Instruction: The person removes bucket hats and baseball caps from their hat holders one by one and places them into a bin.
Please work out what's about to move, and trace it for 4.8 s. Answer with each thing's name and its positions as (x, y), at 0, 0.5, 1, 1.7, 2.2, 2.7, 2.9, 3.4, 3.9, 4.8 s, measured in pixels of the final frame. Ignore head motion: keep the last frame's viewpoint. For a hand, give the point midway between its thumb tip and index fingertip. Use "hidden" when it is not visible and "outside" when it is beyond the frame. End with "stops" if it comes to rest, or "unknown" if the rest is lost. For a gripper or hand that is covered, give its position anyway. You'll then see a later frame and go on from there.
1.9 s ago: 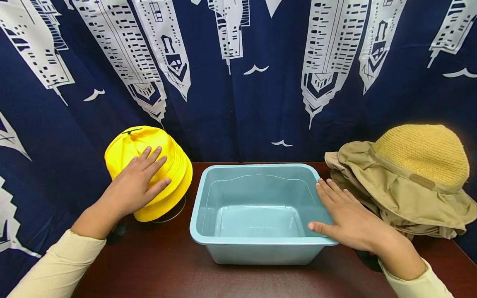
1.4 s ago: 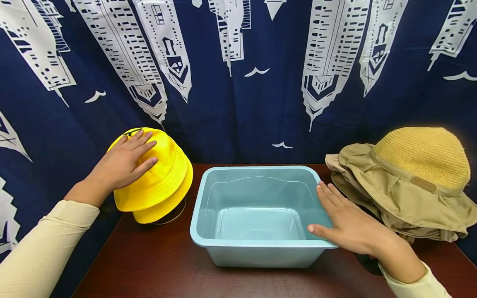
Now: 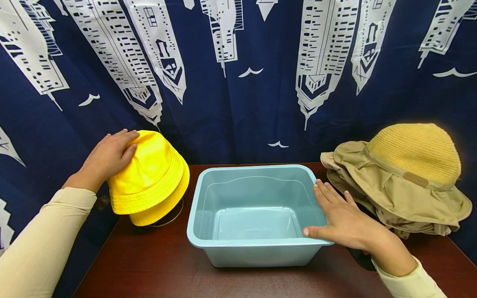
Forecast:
yellow bucket hat with green sprout: (148, 172) (149, 173) (148, 170) (147, 166) (157, 156) (173, 152) (188, 150) (236, 177) (251, 203) (264, 218)

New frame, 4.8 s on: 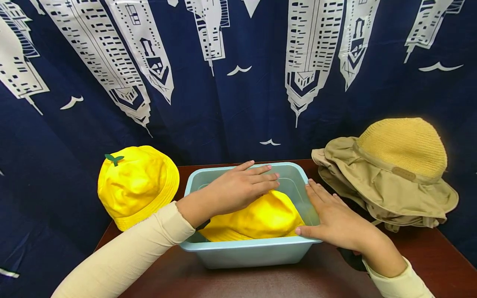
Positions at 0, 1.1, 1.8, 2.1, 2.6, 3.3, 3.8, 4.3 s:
yellow bucket hat with green sprout: (255, 218) (250, 228) (235, 217) stops
yellow bucket hat with green sprout: (138, 185) (138, 185) (138, 185) (138, 185) (138, 185) (126, 186) stops
left hand: (275, 189) (276, 209) (183, 151) (150, 146) (133, 151) (136, 155) (133, 156) (129, 152)

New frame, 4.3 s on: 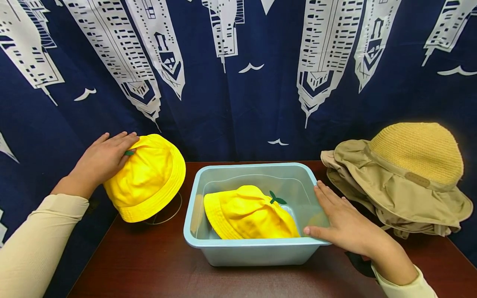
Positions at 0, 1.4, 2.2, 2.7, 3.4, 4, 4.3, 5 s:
yellow bucket hat with green sprout: (146, 178) (151, 161) (185, 158) (225, 170) (253, 201) (260, 208) (257, 213) (256, 215)
left hand: (139, 146) (148, 124) (185, 114) (230, 128) (271, 166) (285, 179) (279, 189) (274, 205)

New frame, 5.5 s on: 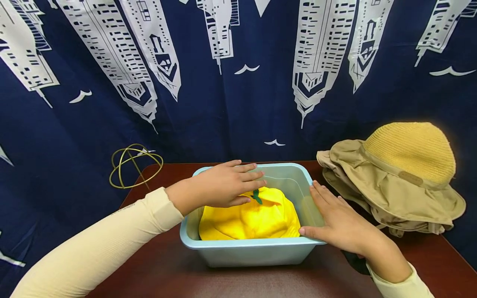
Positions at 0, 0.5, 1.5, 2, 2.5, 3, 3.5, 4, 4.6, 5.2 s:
straw hat with khaki brim: (399, 171) (399, 171) (399, 171) (399, 171) (399, 171) (398, 171) (397, 173) (395, 168) (392, 154) (373, 142)
left hand: (262, 194) (215, 199) (205, 216) (205, 217) unknown

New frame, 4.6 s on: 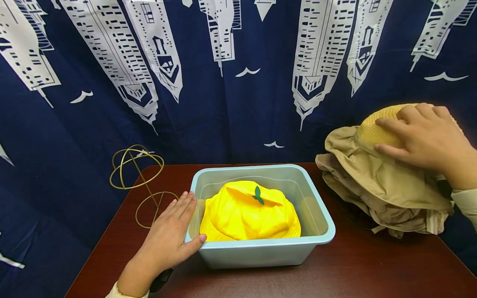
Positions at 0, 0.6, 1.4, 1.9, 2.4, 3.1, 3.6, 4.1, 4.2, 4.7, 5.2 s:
straw hat with khaki brim: (390, 155) (373, 143) (325, 143) (286, 156) (262, 175) (253, 187) (249, 193) (249, 198) (249, 198) (249, 200) (248, 202)
right hand: (383, 136) (363, 127) (314, 126) (275, 143) (251, 167) (232, 187) (226, 215) (239, 184) (241, 184) unknown

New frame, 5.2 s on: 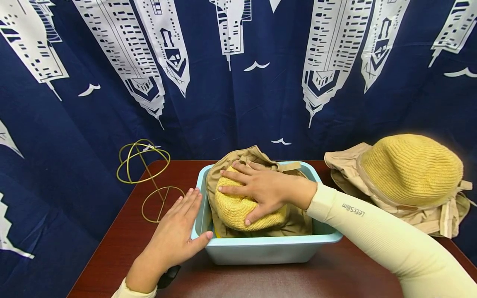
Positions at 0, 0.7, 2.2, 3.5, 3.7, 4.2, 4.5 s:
straw hat with khaki brim: (256, 200) (255, 205) (254, 213) (260, 208) stops
right hand: (237, 206) (235, 207) (231, 217) (382, 150) (393, 151) (393, 161) (392, 159)

